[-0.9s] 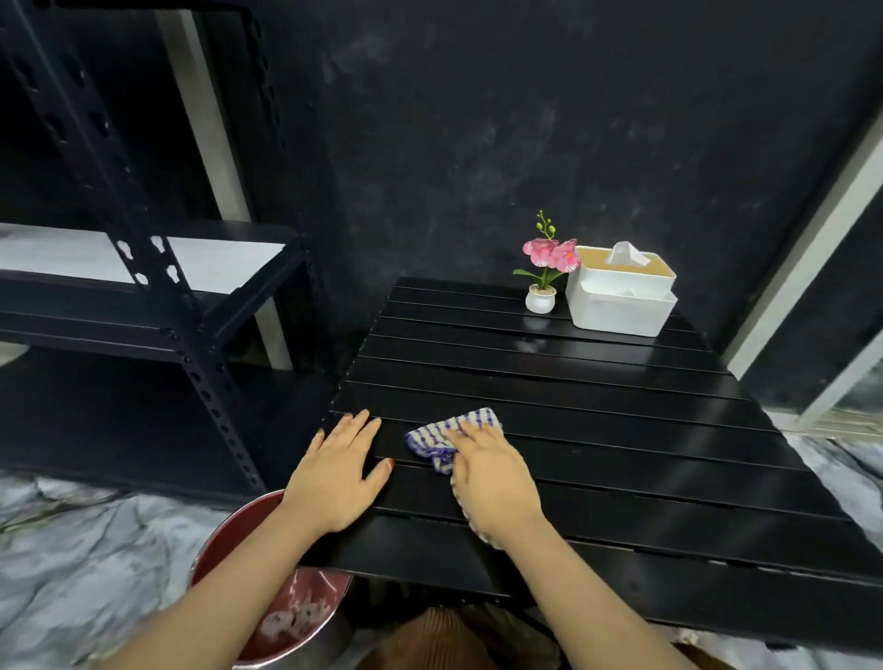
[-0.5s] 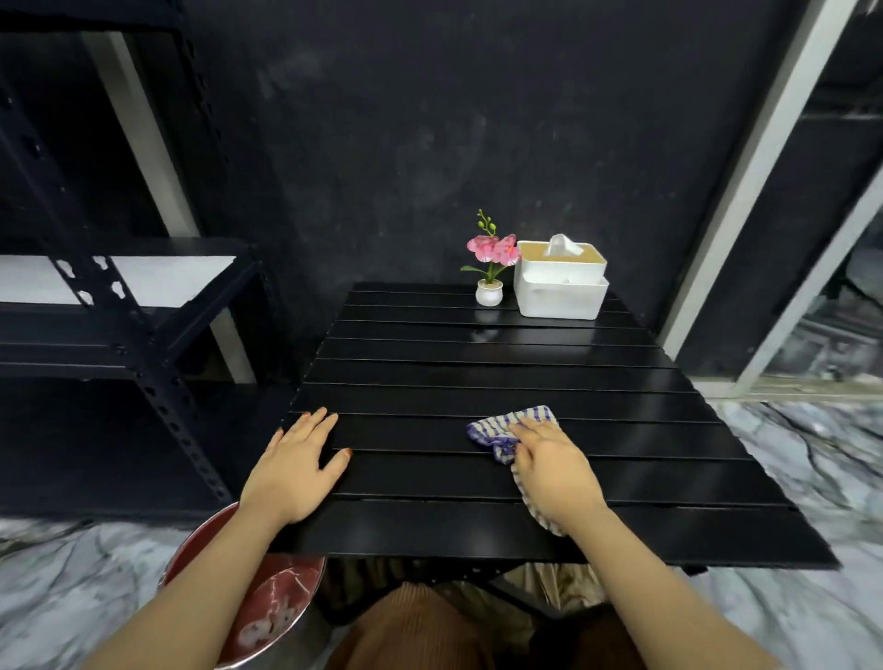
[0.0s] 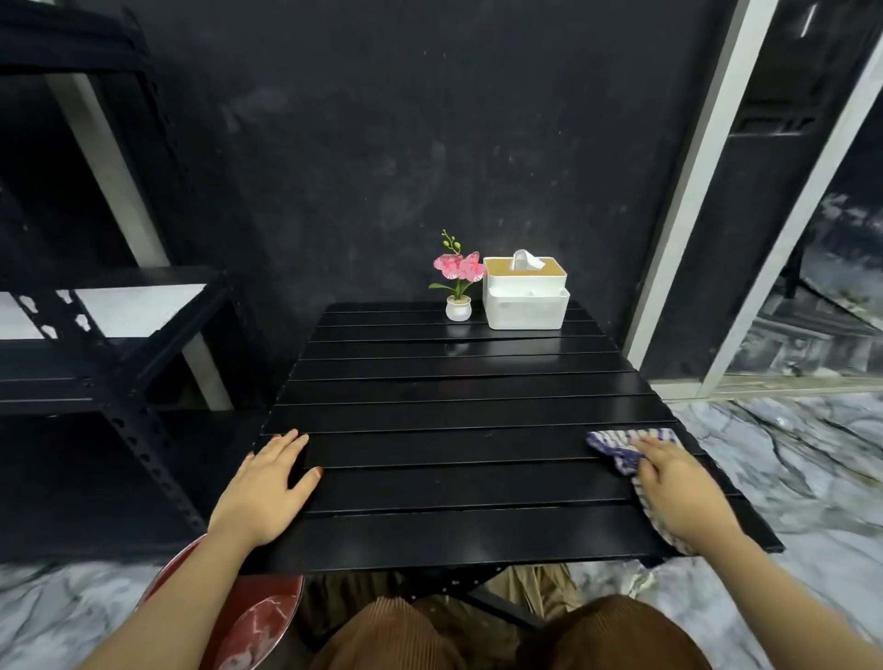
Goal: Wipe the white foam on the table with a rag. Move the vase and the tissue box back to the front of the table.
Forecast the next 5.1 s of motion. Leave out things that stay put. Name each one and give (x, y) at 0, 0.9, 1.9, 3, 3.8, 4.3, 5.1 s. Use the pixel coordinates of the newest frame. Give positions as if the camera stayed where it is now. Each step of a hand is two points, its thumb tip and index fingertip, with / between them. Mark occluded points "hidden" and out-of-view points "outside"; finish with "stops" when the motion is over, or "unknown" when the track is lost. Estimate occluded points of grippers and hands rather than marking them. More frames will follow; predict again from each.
blue and white striped rag: (643, 461) (673, 455) stops
small white vase with pink orchid: (458, 287) (458, 287) (458, 287) (458, 283) (421, 314) (423, 327) (419, 330)
left hand: (317, 464)/(305, 428) (348, 436)/(333, 400) (426, 362)/(415, 339) (469, 302)/(450, 306) (434, 333)/(418, 331) (437, 342)/(420, 343) (434, 348)/(415, 346)
right hand: (640, 464)/(633, 444) (571, 405)/(572, 376) (463, 362)/(479, 340) stops

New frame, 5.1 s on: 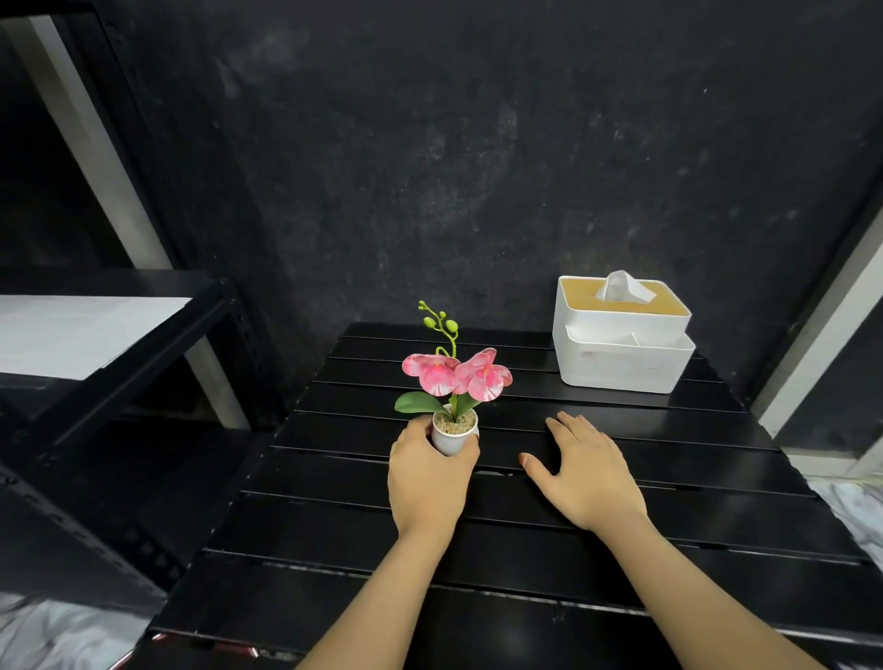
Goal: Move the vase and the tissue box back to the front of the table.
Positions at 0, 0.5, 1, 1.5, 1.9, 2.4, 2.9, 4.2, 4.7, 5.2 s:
white tissue box with wooden lid: (622, 336) (622, 336) (622, 336) (622, 336) (622, 336) (623, 335) (624, 372) (621, 440) (606, 409) (597, 397)
left hand: (476, 428)/(448, 418) (473, 429)/(444, 417) (477, 438)/(435, 409) (603, 456)/(584, 397) (610, 354)/(565, 305) (615, 350)/(576, 301) (608, 392)/(571, 329) (583, 473)/(544, 389) (579, 443)/(541, 369) (573, 429)/(532, 360)
right hand: (522, 448)/(546, 409) (521, 447)/(546, 409) (522, 445)/(546, 404) (610, 412)/(622, 377) (655, 351)/(693, 311) (638, 345)/(681, 302) (634, 388)/(692, 338) (639, 492)/(704, 423) (636, 457)/(684, 373) (630, 441)/(673, 360)

